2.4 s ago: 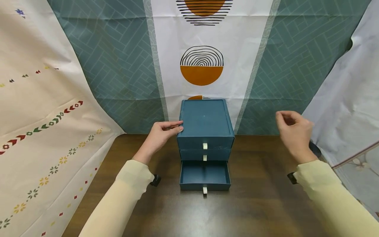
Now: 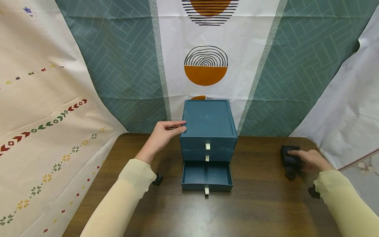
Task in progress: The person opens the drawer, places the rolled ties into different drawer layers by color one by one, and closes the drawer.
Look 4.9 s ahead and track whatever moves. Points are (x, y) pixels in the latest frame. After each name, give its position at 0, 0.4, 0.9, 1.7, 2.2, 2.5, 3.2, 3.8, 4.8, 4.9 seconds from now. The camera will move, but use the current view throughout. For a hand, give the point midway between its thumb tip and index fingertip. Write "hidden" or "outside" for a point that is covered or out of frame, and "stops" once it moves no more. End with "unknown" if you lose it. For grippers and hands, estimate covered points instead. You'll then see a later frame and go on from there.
dark rolled tie: (291, 157) (283, 160) (255, 156) (244, 159) (230, 165) (222, 168) (218, 171) (215, 173) stops
right hand: (295, 154) (284, 157) (256, 153) (242, 160) (226, 167) (222, 172) (216, 169) stops

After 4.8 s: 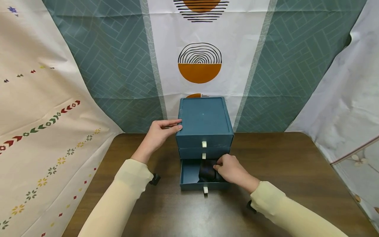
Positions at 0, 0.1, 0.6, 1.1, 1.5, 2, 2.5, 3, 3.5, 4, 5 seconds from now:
teal drawer with white pull tab: (205, 178) (205, 178) (205, 178) (206, 177) (205, 177) (205, 176) (205, 175) (204, 173) (204, 171) (204, 169) hidden
right hand: (214, 170) (213, 168) (211, 192) (204, 193) (203, 192) (202, 190) (202, 187) (202, 185) (202, 181) (202, 177) unknown

